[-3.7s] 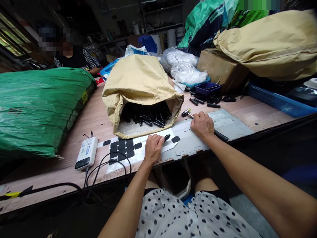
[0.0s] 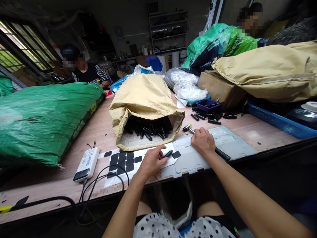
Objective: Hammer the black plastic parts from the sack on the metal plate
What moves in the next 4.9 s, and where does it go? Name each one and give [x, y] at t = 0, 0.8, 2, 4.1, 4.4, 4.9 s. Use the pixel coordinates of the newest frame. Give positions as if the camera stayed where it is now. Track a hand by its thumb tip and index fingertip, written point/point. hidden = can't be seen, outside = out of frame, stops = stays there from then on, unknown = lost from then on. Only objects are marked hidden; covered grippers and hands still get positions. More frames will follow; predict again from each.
small hammer with black handle: [206, 142] [200, 158] [206, 142] [207, 139] stops
left hand: [165, 157]/[166, 149] [170, 159]/[171, 154] [171, 159]/[170, 154] unknown
right hand: [195, 135]/[196, 133] [192, 148]/[188, 144] [195, 134]/[193, 130] [189, 192]/[192, 196] unknown

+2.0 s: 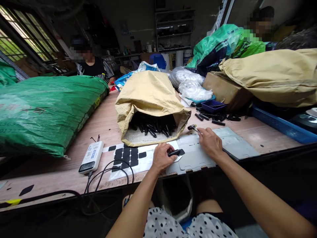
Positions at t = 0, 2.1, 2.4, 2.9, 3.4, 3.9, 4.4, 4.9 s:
black plastic part: hidden hidden hidden hidden hidden [155, 136] [158, 136] [171, 151]
right hand: [200, 134]/[198, 130] [190, 189]/[192, 193] unknown

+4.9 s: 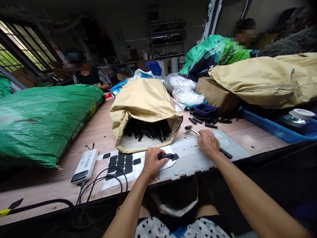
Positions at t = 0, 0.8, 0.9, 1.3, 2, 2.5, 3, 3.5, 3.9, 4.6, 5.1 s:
small hammer with black handle: [208, 141] [190, 174] [192, 175] [200, 166] [203, 143] [202, 144] [202, 144] [201, 143] [201, 143] [202, 144] [195, 171]
black plastic part: [165, 156] [164, 157] [163, 157] [166, 157] [165, 154] [192, 201] hidden hidden hidden hidden hidden
black plastic part: hidden hidden hidden hidden hidden hidden hidden hidden [141, 140] [166, 157] [166, 157]
left hand: [167, 158]/[166, 155] [166, 161]/[165, 158] [166, 161]/[165, 158] [166, 161]/[166, 157] [163, 152]/[164, 159] [189, 199]/[189, 198] [185, 198]/[181, 199] [143, 134]/[141, 135] [145, 143]/[143, 146] [168, 160]/[167, 156] [166, 160]/[166, 156]
right hand: [199, 135]/[199, 134] [180, 166]/[173, 157] [181, 166]/[174, 157] [190, 157]/[185, 149] [194, 137]/[192, 134] [194, 137]/[193, 134] [193, 138]/[193, 134] [193, 138]/[193, 135] [194, 137]/[193, 134] [193, 137]/[193, 134] [187, 164]/[183, 154]

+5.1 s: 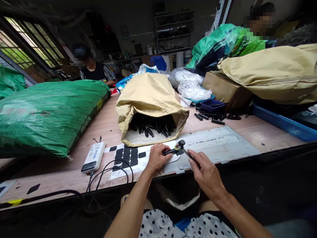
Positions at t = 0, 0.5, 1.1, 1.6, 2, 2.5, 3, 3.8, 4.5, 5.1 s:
small hammer with black handle: [201, 167] [199, 170] [212, 141] [208, 139] [208, 139] [209, 140] [208, 140] [208, 140] [197, 171] [206, 159]
black plastic part: [170, 151] [170, 151] [171, 151] [169, 152] [196, 206] hidden hidden hidden hidden hidden
left hand: [171, 154]/[171, 151] [171, 154]/[171, 151] [173, 154]/[173, 150] [169, 154]/[171, 150] [197, 210]/[197, 200] [191, 187]/[188, 186] [141, 127]/[140, 128] [173, 154]/[172, 151] [172, 156]/[171, 154] [173, 155]/[172, 153]
right hand: [193, 158]/[188, 149] [189, 160]/[183, 150] [204, 135]/[200, 129] [199, 133]/[197, 128] [198, 133]/[197, 128] [198, 133]/[197, 129] [198, 133]/[198, 130] [199, 132]/[198, 129] [189, 163]/[181, 152] [198, 151]/[192, 142]

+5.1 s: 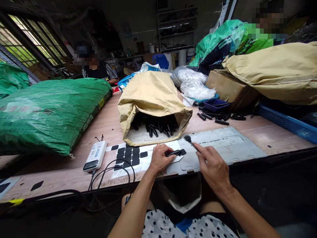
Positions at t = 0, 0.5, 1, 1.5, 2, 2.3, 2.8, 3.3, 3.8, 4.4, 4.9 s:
small hammer with black handle: [209, 161] [212, 139] [212, 140] [212, 140] [211, 139] [211, 139] [212, 139] [214, 142] [197, 168] [200, 171] [214, 143]
black plastic part: [174, 153] [173, 152] [199, 203] hidden hidden hidden hidden hidden hidden hidden hidden
black plastic part: hidden hidden hidden hidden [149, 132] [167, 153] [172, 151] stops
left hand: [175, 156]/[174, 154] [173, 152]/[174, 153] [196, 198]/[195, 198] [193, 184]/[192, 187] [153, 134]/[150, 130] [168, 150]/[169, 149] [174, 154]/[174, 150] [174, 155]/[173, 152] [170, 156]/[173, 152] [170, 156]/[173, 153] [172, 156]/[173, 153]
right hand: [201, 153]/[194, 142] [202, 132]/[199, 127] [202, 132]/[200, 128] [202, 133]/[200, 128] [202, 133]/[200, 128] [202, 133]/[201, 128] [202, 133]/[201, 129] [208, 136]/[206, 130] [191, 159]/[183, 149] [193, 161]/[185, 151] [206, 136]/[201, 130]

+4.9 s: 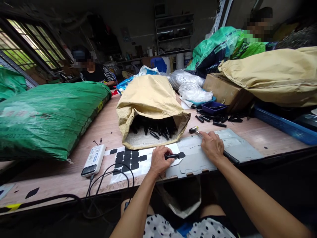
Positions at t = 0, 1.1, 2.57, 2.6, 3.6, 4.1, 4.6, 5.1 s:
small hammer with black handle: [213, 145] [208, 142] [208, 142] [209, 142] [207, 157] [194, 176] [210, 162] [209, 141]
black plastic part: [172, 156] [177, 160] hidden hidden hidden hidden hidden hidden
black plastic part: hidden hidden [158, 140] [161, 144] [171, 155] stops
left hand: [172, 159]/[172, 155] [178, 166]/[181, 163] [160, 142]/[159, 142] [162, 145]/[161, 144] [173, 158]/[173, 155] stops
right hand: [204, 138]/[200, 132] [199, 137]/[198, 132] [199, 136]/[199, 132] [199, 136]/[199, 132] [199, 149]/[195, 141] [186, 165]/[178, 155] [201, 153]/[195, 143] [200, 135]/[197, 129]

